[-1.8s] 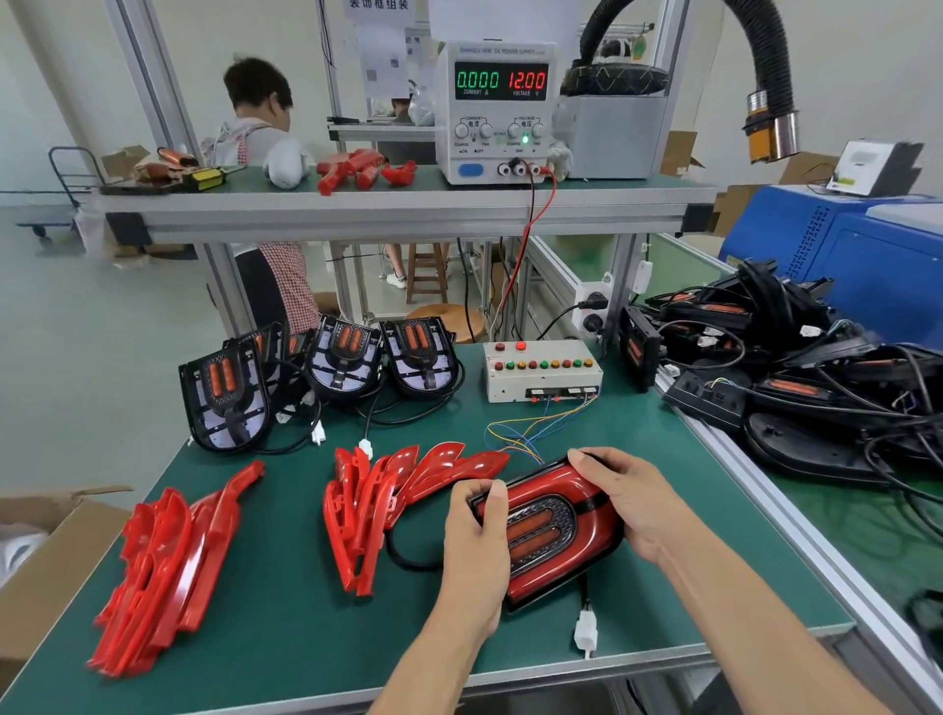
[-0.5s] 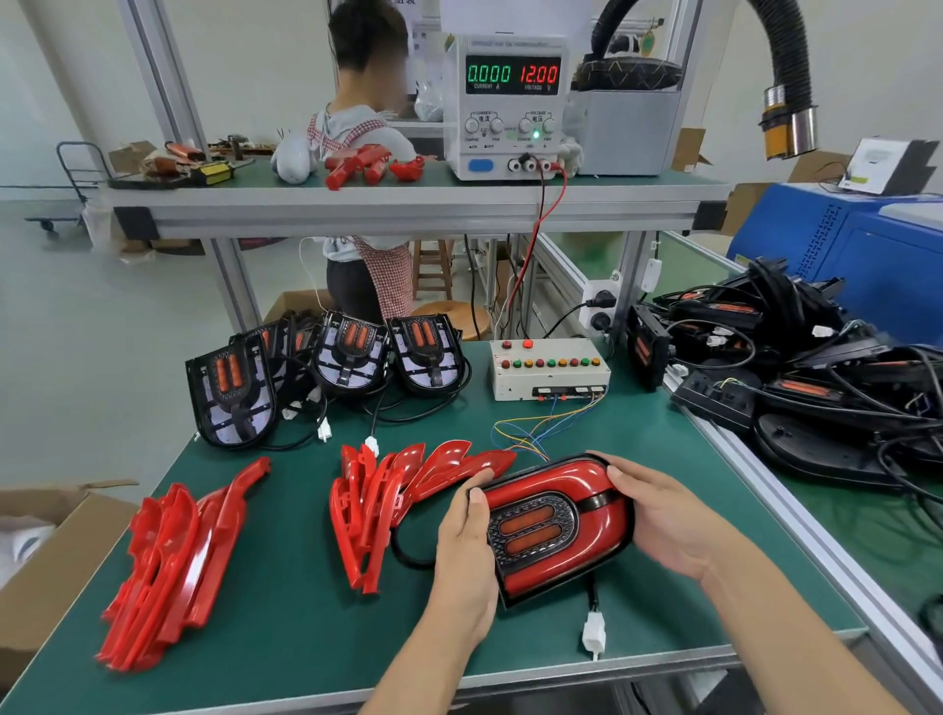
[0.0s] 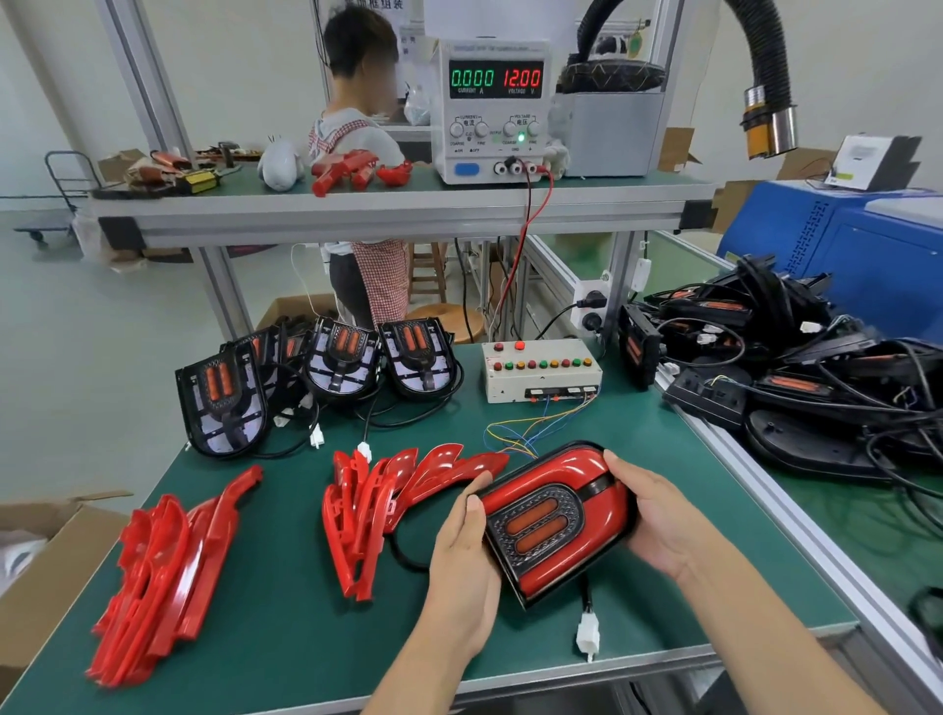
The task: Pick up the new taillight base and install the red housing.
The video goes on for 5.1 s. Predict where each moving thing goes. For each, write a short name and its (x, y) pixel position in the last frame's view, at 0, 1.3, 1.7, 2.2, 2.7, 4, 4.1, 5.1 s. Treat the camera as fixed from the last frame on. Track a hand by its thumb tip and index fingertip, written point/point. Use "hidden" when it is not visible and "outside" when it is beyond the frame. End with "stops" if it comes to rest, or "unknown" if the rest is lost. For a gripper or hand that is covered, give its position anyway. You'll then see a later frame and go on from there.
red and black taillight with cable: (554, 522) (546, 525) (544, 524) (548, 523) (564, 527) (530, 546) (533, 546) (541, 545)
white test lead connector with colored wires: hidden hidden hidden hidden hidden (557, 485) (557, 485) (579, 453)
left hand: (476, 493)/(499, 474) (553, 436)/(552, 455) (545, 445)/(550, 453) (530, 467)/(541, 483) (547, 493)/(554, 487) (499, 519)/(477, 514) (498, 515)/(475, 511) (568, 431)/(573, 450)
right hand: (595, 457)/(570, 468) (547, 442)/(535, 445) (550, 439)/(538, 447) (556, 437)/(546, 449) (564, 444)/(562, 445) (656, 486)/(646, 473) (646, 472)/(634, 461) (605, 454)/(587, 454)

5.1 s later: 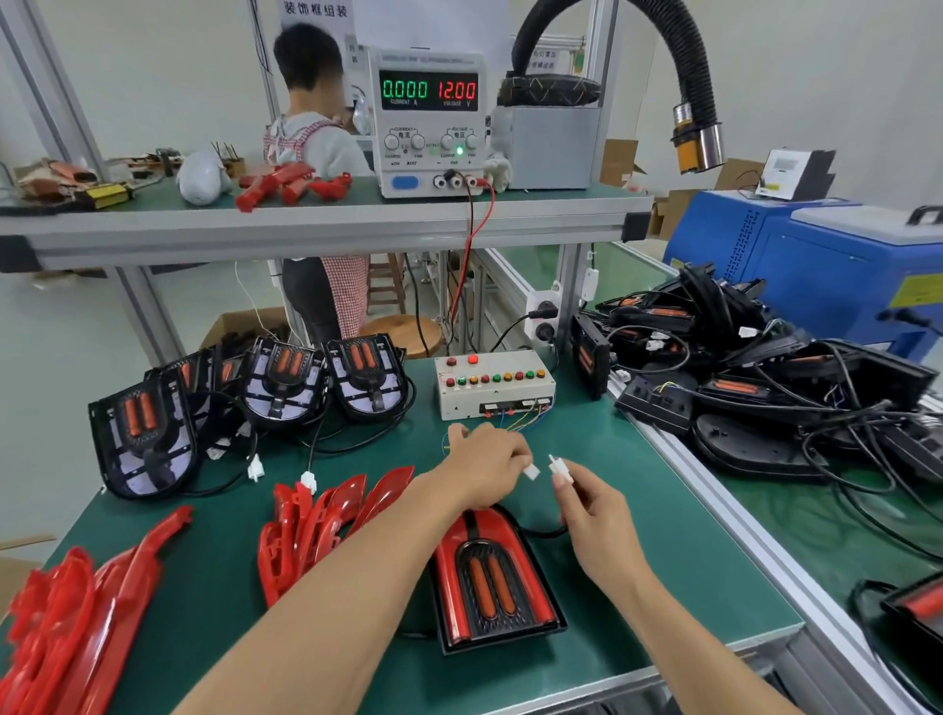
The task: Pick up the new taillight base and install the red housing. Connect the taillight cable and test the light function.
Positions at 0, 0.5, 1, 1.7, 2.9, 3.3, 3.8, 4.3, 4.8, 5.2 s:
red and black taillight with cable: (491, 578) (491, 578) (491, 578) (491, 578) (491, 578) (491, 578) (491, 578) (492, 573) (468, 567) (461, 556)
white test lead connector with colored wires: (532, 472) (540, 456) (540, 459) (538, 476) (528, 477) (563, 431) stops
left hand: (521, 448)/(526, 468) (533, 432)/(546, 442) (529, 450)/(551, 448) (541, 486)/(534, 475) (534, 505)/(530, 479) (541, 487)/(551, 448) (474, 402)/(483, 402) (446, 413)/(452, 433) (506, 414)/(506, 430) (523, 387)/(538, 419)
right hand: (557, 472)/(539, 474) (547, 471)/(532, 462) (548, 471)/(532, 470) (548, 484)/(530, 497) (569, 451)/(556, 469) (548, 441)/(534, 414) (632, 497)/(617, 505) (556, 577)/(552, 626) (520, 558)/(511, 557) (512, 544)/(493, 541)

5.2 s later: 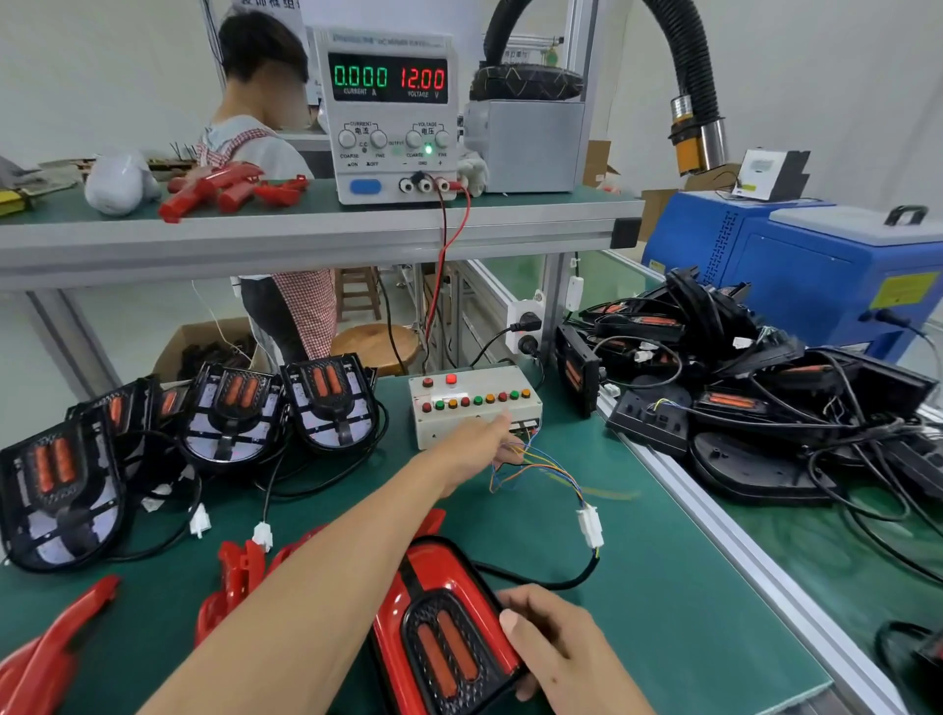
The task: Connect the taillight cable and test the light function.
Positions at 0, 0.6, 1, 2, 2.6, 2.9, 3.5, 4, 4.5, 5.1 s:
red and black taillight with cable: (442, 637) (450, 627) (478, 587) (481, 554) stops
left hand: (508, 415)/(525, 449) (419, 434)/(431, 418) (414, 437)/(433, 406) (415, 450)/(433, 411) (425, 451)/(445, 398) (427, 440)/(451, 398) (426, 440)/(453, 399) (485, 417)/(506, 384) (489, 425)/(512, 392) (485, 422)/(516, 387)
right hand: (503, 614)/(481, 611) (517, 606)/(499, 611) (542, 607)/(519, 585) (541, 593)/(529, 561) stops

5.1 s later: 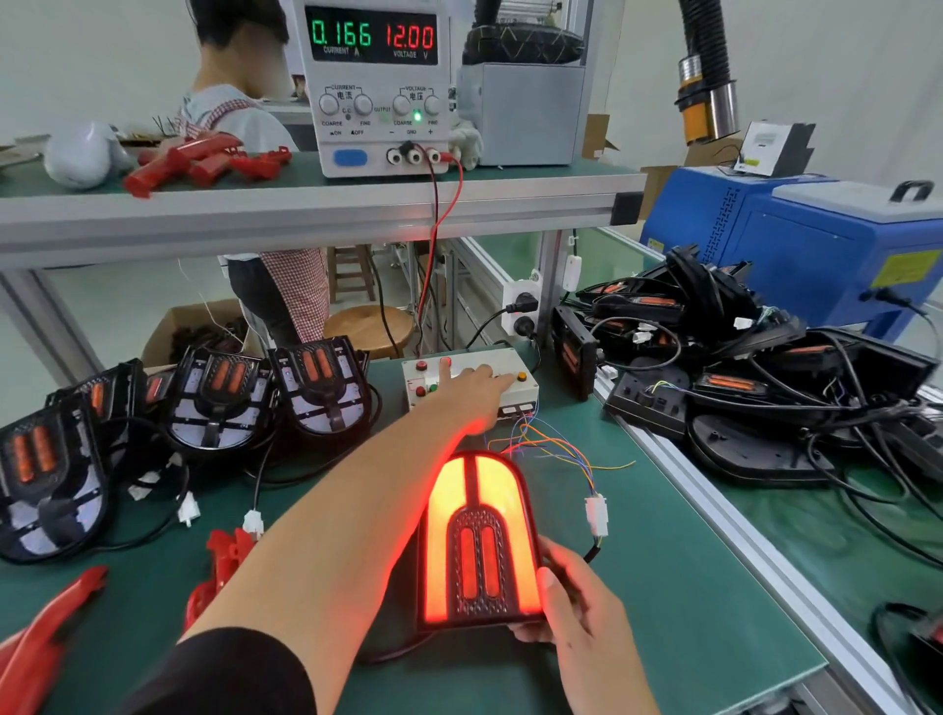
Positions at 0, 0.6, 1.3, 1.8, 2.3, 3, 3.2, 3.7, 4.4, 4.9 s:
red and black taillight with cable: (477, 543) (475, 580) (497, 581) (497, 581) (497, 581) (496, 576) (494, 580) (461, 621) (437, 598) (498, 573)
white test lead connector with colored wires: (595, 507) (595, 507) (593, 518) (574, 533) stops
left hand: (480, 406)/(512, 370) (509, 424)/(528, 409) (577, 505)/(583, 508) (581, 518)/(580, 508) (568, 518)/(579, 513) (457, 581)/(429, 619) (456, 597)/(466, 617) (406, 664)/(431, 659) (393, 678)/(420, 645) (454, 660)/(487, 636)
right hand: (535, 578)/(522, 547) (539, 588)/(520, 576) (573, 530)/(590, 560) (573, 555)/(573, 542) (572, 560)/(578, 561) (562, 617)/(565, 653) (556, 614)/(543, 640) (651, 662)/(617, 611) (662, 679)/(664, 630) (497, 714)/outside

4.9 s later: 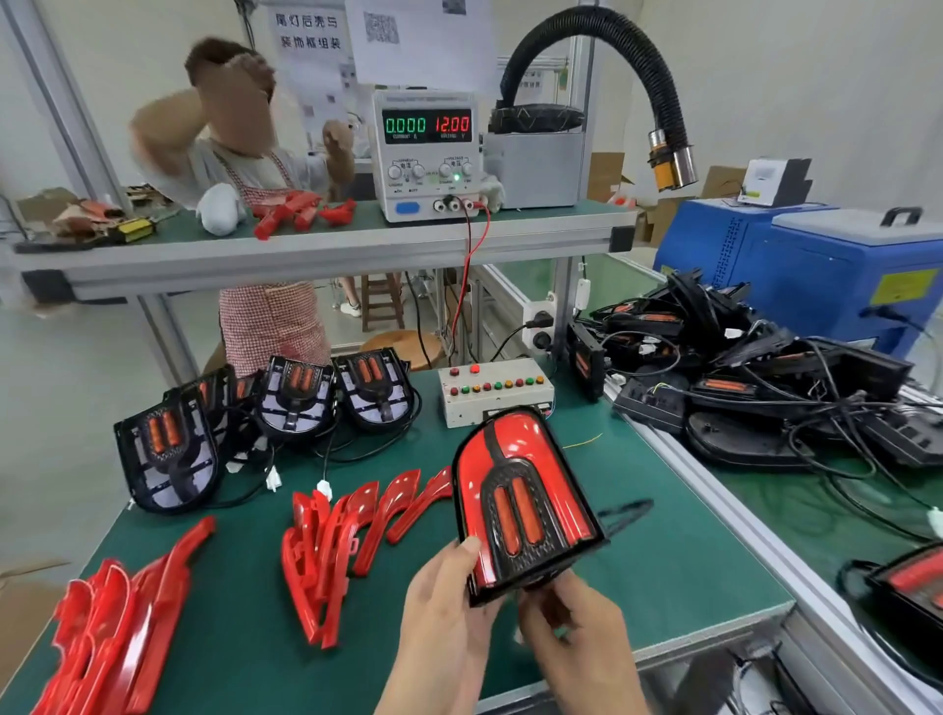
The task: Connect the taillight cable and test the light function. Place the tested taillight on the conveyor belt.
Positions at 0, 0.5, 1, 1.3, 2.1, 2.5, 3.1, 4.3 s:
red and black taillight with cable: (519, 504) (490, 516) (531, 588) (577, 585) outside outside outside hidden
left hand: (488, 543)/(510, 536) (455, 550)/(484, 542) (490, 596)/(510, 577) (539, 593)/(551, 563) outside outside outside (465, 660)/(491, 656)
right hand: (519, 606)/(513, 595) (476, 615)/(453, 586) (606, 554)/(566, 558) (614, 541)/(593, 531) outside outside outside (519, 591)/(512, 576)

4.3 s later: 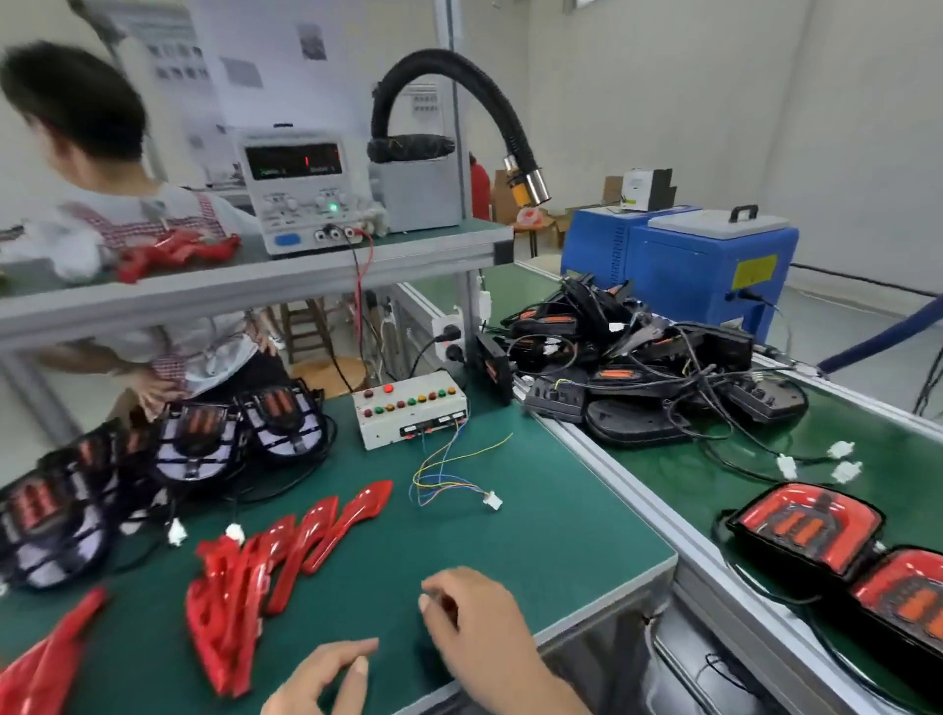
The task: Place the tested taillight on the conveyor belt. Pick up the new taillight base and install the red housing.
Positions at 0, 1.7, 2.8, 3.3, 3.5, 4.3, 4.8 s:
black taillight base with orange strips: (46, 526) hidden hidden (343, 564) (366, 579) stops
curved red housing piece: (351, 517) (351, 517) (351, 517) (351, 517) (351, 517) (368, 496) (317, 431)

